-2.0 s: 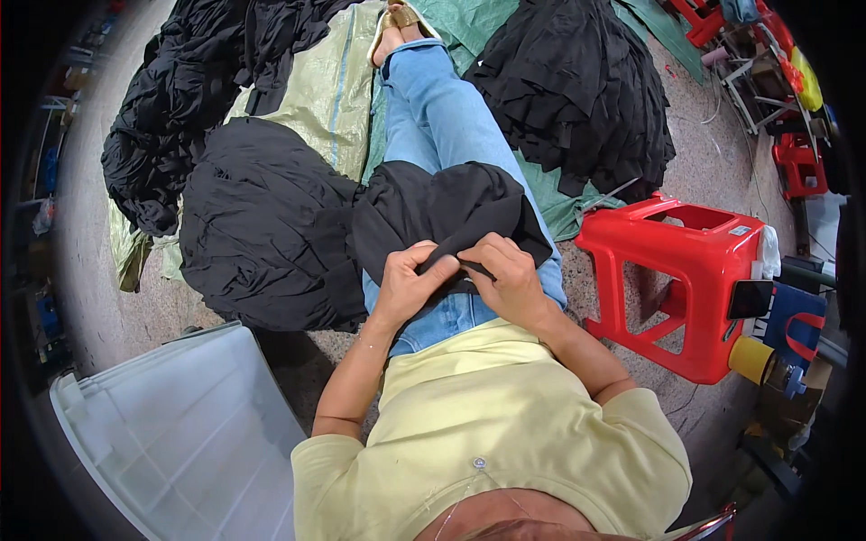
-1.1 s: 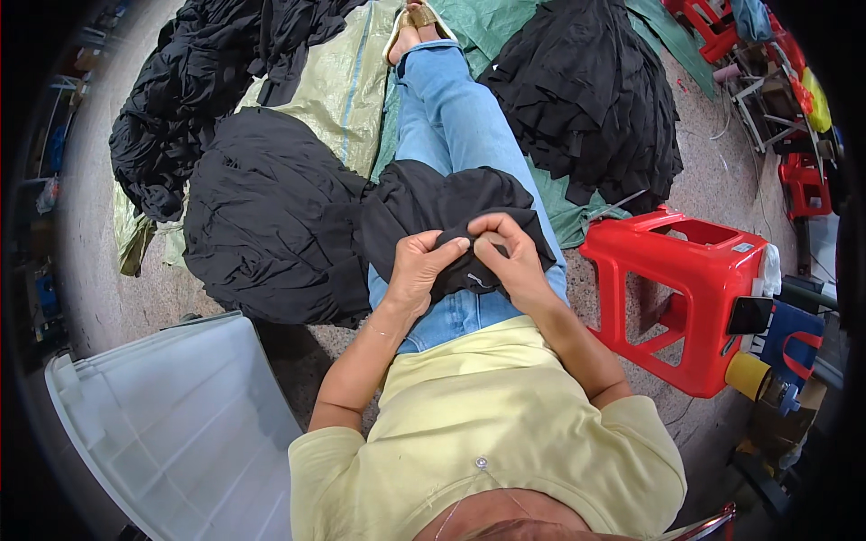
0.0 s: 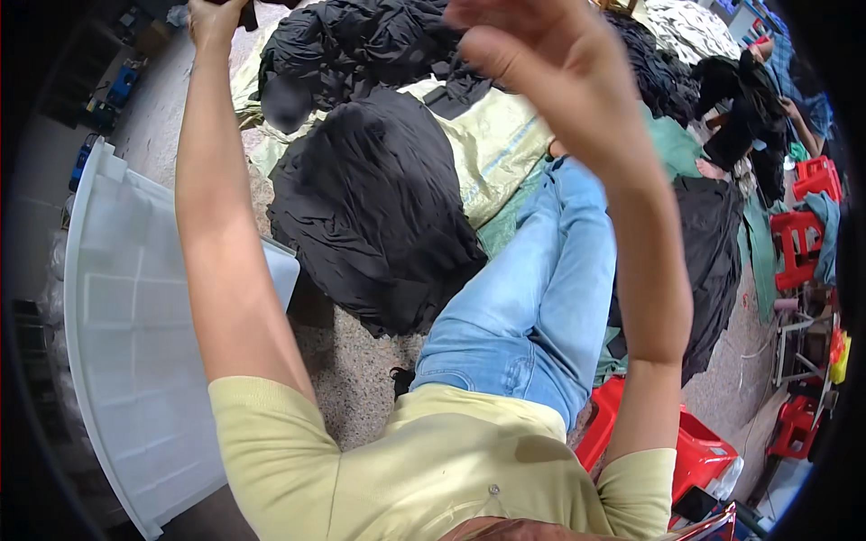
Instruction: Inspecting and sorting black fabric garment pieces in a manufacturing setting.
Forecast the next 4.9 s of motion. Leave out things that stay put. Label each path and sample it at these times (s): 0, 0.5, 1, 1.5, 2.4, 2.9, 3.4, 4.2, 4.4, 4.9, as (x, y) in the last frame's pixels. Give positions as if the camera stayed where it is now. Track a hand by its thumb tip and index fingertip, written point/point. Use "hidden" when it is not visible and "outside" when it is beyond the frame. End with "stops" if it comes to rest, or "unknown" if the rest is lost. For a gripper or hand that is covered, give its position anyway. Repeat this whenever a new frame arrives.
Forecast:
stack of black shirts: (376, 210) (376, 210) (376, 210) (384, 199) (373, 195) (313, 158) (559, 304) (551, 308) (555, 302) (578, 265)
left hand: outside (412, 286)/(398, 236) (387, 302)/(418, 270) (403, 265)/(437, 263) (324, 217)/(324, 201) (282, 128)/(277, 101) (559, 347)/(587, 310) (475, 381)/(498, 332) (477, 379)/(511, 338) (500, 346)/(533, 300)
right hand: (468, 49)/outside (558, 309)/(558, 290) (549, 307)/(551, 297) (548, 304)/(550, 297) (399, 269)/(412, 208) (338, 186)/(344, 175) (664, 366)/(675, 360) (608, 372)/(591, 362) (610, 359)/(606, 352) (706, 399)/(702, 403)

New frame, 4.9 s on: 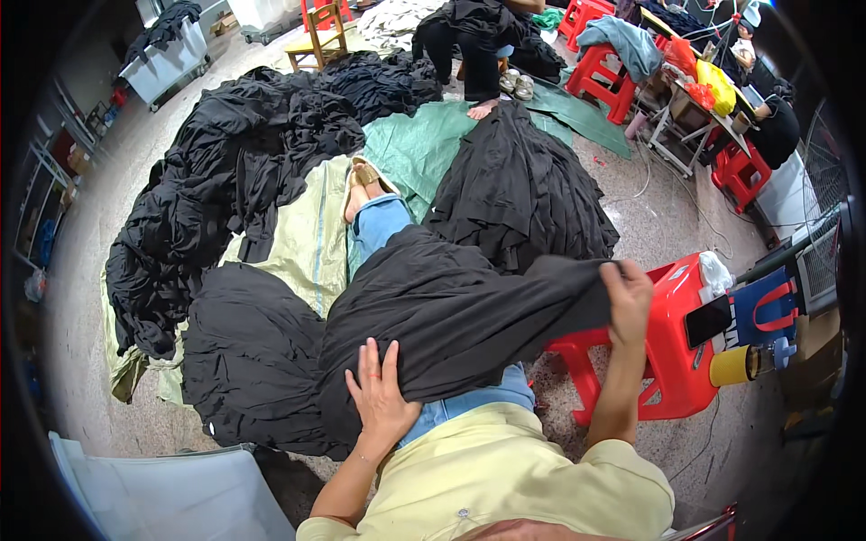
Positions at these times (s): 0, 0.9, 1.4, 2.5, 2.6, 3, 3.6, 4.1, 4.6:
black shirt: (474, 318) (413, 305) (418, 320) (413, 327) (412, 328) (411, 332) stops
left hand: (414, 396)/(397, 345) (366, 315)/(365, 312) (424, 331)/(422, 324) (421, 337)/(417, 341) (422, 348)/(420, 352) (419, 360)/(419, 367) (428, 377)/(419, 366) (420, 376)/(419, 374) (409, 368)/(409, 379)
right hand: (604, 264)/(604, 271) (496, 283)/(483, 260) (475, 287)/(467, 281) (434, 368)/(431, 359) (433, 367)/(431, 358) (435, 369)/(431, 359) (440, 368)/(433, 360) (429, 364)/(429, 366) (431, 381)/(432, 372)

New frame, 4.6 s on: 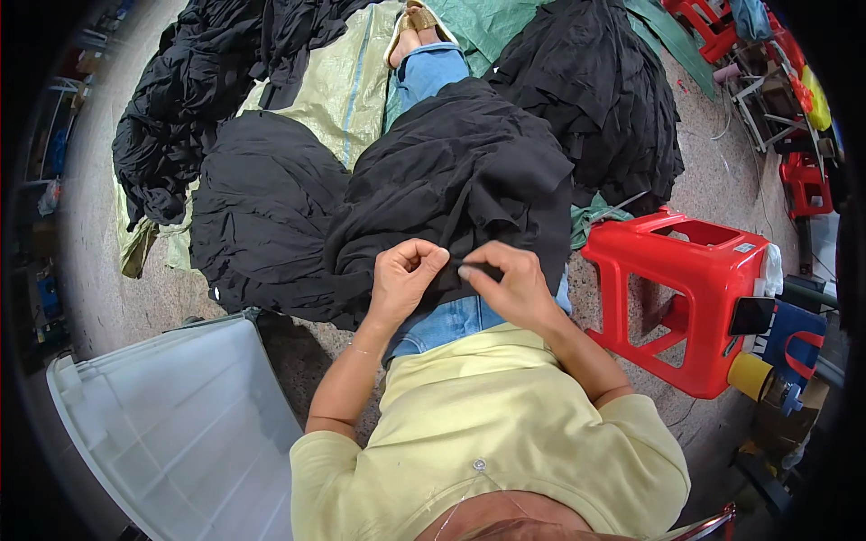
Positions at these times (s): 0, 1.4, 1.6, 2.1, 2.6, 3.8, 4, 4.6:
left hand: (444, 249)/(441, 261) (453, 253)/(451, 255) (447, 248)/(450, 256) (458, 268)/(451, 265) (453, 268)/(452, 266) (444, 233)/(450, 232) (452, 241)/(451, 246) (458, 253)/(457, 265)

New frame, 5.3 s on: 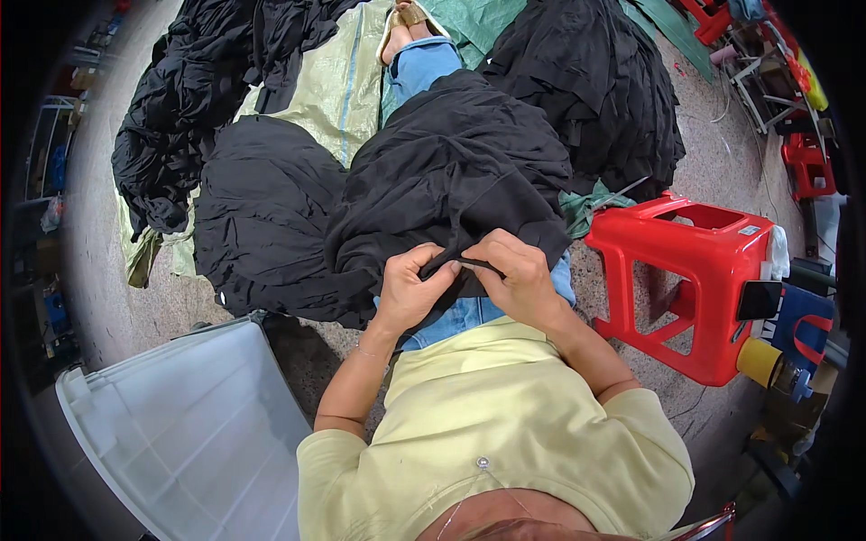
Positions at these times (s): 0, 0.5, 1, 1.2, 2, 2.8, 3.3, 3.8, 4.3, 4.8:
black shirt: (453, 210) (453, 207) (597, 309) (620, 326) hidden hidden hidden hidden hidden hidden
black shirt: hidden hidden hidden hidden hidden (508, 177) (466, 176) (473, 176) (459, 186) (454, 191)
left hand: (459, 269)/(453, 265) (455, 254)/(455, 257) (495, 344)/(511, 230) (492, 365)/(527, 301) (395, 218)/(395, 212) (505, 190)/(500, 177) (441, 161)/(459, 167) (446, 174)/(437, 174) (452, 227)/(454, 230) (455, 228)/(458, 234)
right hand: (478, 263)/(473, 253) (466, 258)/(466, 257) (692, 298)/(687, 281) (756, 248)/(750, 222) (550, 210)/(551, 166) (546, 131)/(561, 121) (472, 232)/(478, 212) (481, 237)/(484, 223) (475, 247)/(472, 228) (476, 244)/(474, 233)

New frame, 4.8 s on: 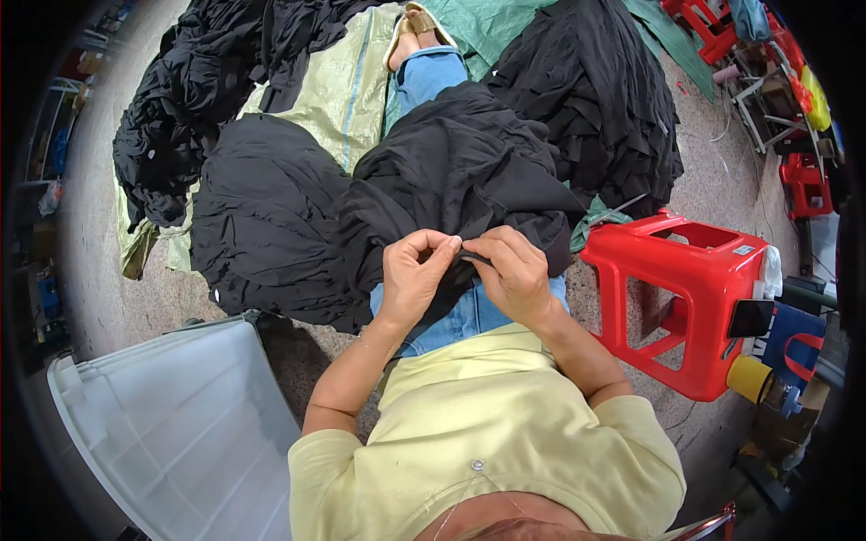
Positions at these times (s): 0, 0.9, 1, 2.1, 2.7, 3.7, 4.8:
left hand: (457, 239)/(459, 246) (457, 259)/(455, 259) (460, 261)/(456, 256) (443, 253)/(445, 253) (441, 222)/(448, 224) (452, 263)/(451, 271) (453, 287)/(452, 277)
right hand: (476, 256)/(475, 245) (475, 259)/(476, 249) (476, 259)/(477, 249) (465, 263)/(464, 262) (456, 289)/(447, 277) (472, 276)/(469, 261) (472, 284)/(467, 271)

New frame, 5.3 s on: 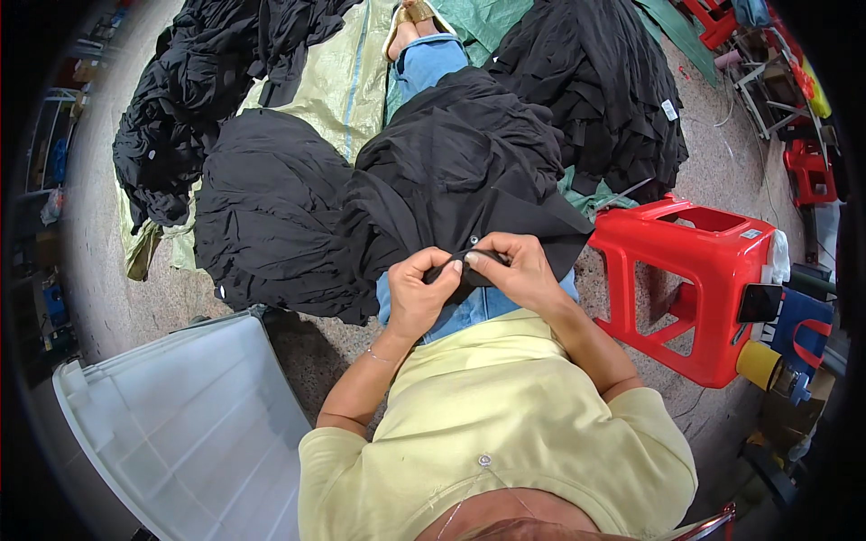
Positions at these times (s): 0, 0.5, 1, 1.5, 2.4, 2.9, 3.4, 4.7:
black shirt: (460, 203) (463, 197) (462, 196) (464, 195) (461, 203) (461, 203) (486, 248) hidden
left hand: (458, 262)/(454, 267) (467, 238)/(456, 263) (445, 212)/(453, 214) (461, 237)/(461, 241) (463, 266)/(459, 257) (462, 258)/(461, 259) (479, 316)/(483, 213) (434, 220)/(431, 210)
right hand: (470, 261)/(470, 262) (453, 293)/(451, 282) (470, 276)/(476, 265) (477, 267)/(479, 258) (479, 265)/(479, 253) (471, 253)/(468, 259) (551, 317)/(543, 302) (568, 233)/(558, 205)

